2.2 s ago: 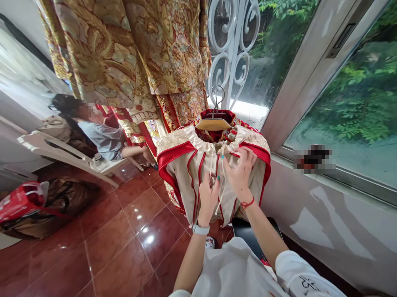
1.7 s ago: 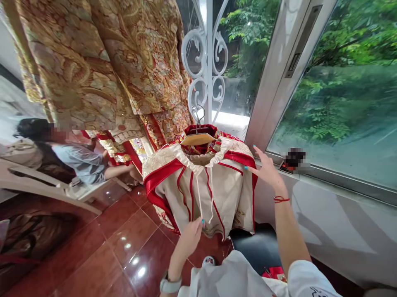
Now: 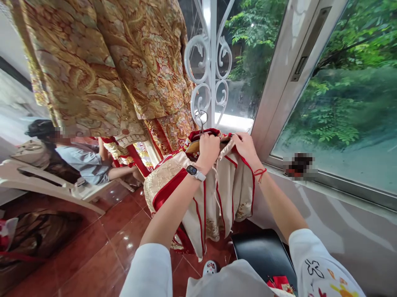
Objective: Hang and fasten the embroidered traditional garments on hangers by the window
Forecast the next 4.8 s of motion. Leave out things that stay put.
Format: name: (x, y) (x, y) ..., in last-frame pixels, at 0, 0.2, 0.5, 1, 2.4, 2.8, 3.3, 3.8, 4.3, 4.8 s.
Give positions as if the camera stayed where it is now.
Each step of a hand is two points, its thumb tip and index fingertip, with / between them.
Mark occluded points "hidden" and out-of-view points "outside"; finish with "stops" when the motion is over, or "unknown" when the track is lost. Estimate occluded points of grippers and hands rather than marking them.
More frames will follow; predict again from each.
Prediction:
left hand: (217, 143)/(215, 145) (217, 141)/(216, 143) (204, 148)/(210, 141) (162, 166)/(159, 170) (221, 223)/(224, 237) (207, 220)/(205, 221) (210, 223)/(217, 231) (201, 220)/(207, 229) (209, 220)/(212, 232) (206, 224)/(208, 237)
right hand: (233, 139)/(235, 146) (231, 146)/(233, 153) (222, 149)/(223, 147) (200, 145)/(201, 143) (193, 158)/(195, 163) (208, 171)/(200, 171) (208, 207)/(204, 199) (230, 197)/(222, 194) (213, 174)/(204, 167) (218, 187)/(214, 191)

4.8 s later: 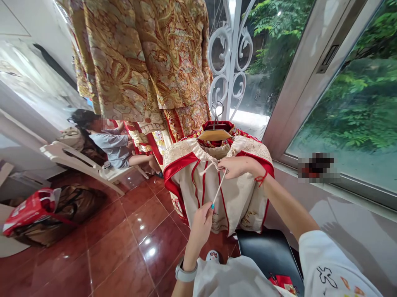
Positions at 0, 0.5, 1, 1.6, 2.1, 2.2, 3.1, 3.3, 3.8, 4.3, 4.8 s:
left hand: (214, 205)/(215, 217) (208, 203)/(209, 214) (212, 203)/(213, 215) (209, 206)/(210, 216) (208, 206)/(210, 218) (205, 204)/(208, 217) (210, 204)/(211, 217) (201, 199)/(201, 209) (172, 168)/(169, 175) (213, 173)/(210, 168) (199, 163)/(197, 170)
right hand: (227, 174)/(224, 178) (223, 170)/(223, 172) (236, 174)/(227, 167) (224, 171)/(220, 169) (237, 186)/(227, 181) (238, 187)/(231, 184) (246, 185)/(256, 178) (256, 186)/(265, 181) (280, 153)/(287, 150) (221, 164)/(221, 165) (239, 159)/(236, 159)

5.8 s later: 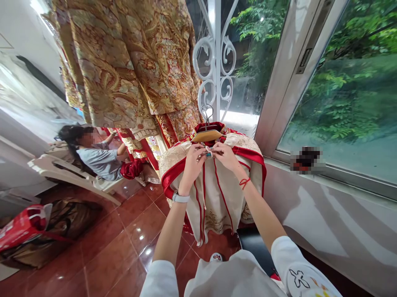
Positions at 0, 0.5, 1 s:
left hand: (206, 155)/(211, 151) (194, 156)/(197, 156) (194, 162)/(198, 159)
right hand: (208, 153)/(206, 156) (228, 145)/(226, 150) (236, 150)/(236, 149)

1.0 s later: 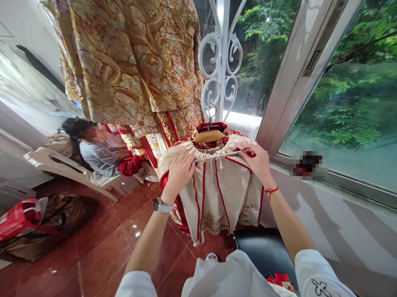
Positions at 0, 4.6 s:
gold embroidered cream jacket: (210, 145) (154, 183)
left hand: (195, 163)/(199, 161) (135, 151)/(141, 150)
right hand: (238, 153)/(238, 152) (245, 148)/(243, 140)

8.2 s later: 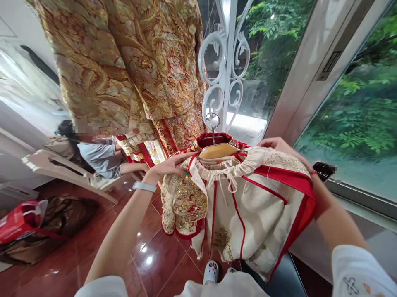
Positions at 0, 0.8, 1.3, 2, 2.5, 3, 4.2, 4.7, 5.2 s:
cream skirt with red trim and drawstring: (248, 210) (248, 210) (248, 210) (231, 217) (235, 217) (234, 222) (234, 225) (236, 232) (216, 221)
gold embroidered cream jacket: (186, 198) (178, 196) (182, 203) (180, 188) (180, 190) (174, 184) (176, 185) stops
left hand: (187, 175)/(197, 156) (176, 173)/(173, 161) (176, 177)/(172, 167) (259, 185)/(268, 171) (259, 173)/(265, 160) (257, 175)/(264, 168) (255, 178)/(255, 170) (235, 181)/(235, 173) unknown
right hand: (254, 142)/(254, 144) (265, 159)/(259, 155) (283, 157)/(269, 151) (282, 162)/(278, 153) (300, 168)/(291, 159) (282, 180)/(275, 171) (264, 227)/(263, 209) (256, 204)/(251, 201) (242, 214)/(239, 207)

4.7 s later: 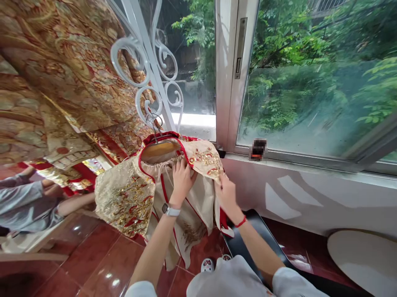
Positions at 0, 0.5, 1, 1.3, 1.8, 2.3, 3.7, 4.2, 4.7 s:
cream skirt with red trim and drawstring: (189, 210) (170, 209) (170, 209) (170, 209) (193, 197) (197, 191) hidden hidden (187, 219)
gold embroidered cream jacket: (130, 196) (130, 193) (129, 194) (127, 193) (132, 191) (134, 183) (137, 184) (138, 189) (134, 197)
right hand: (213, 185)/(210, 184) (203, 197)/(199, 193) (211, 164)/(209, 148) (231, 175)/(232, 161) (245, 144)/(241, 139) (242, 148)/(239, 145) (240, 172)/(235, 169) (224, 188)/(218, 173) (201, 187)/(201, 171)

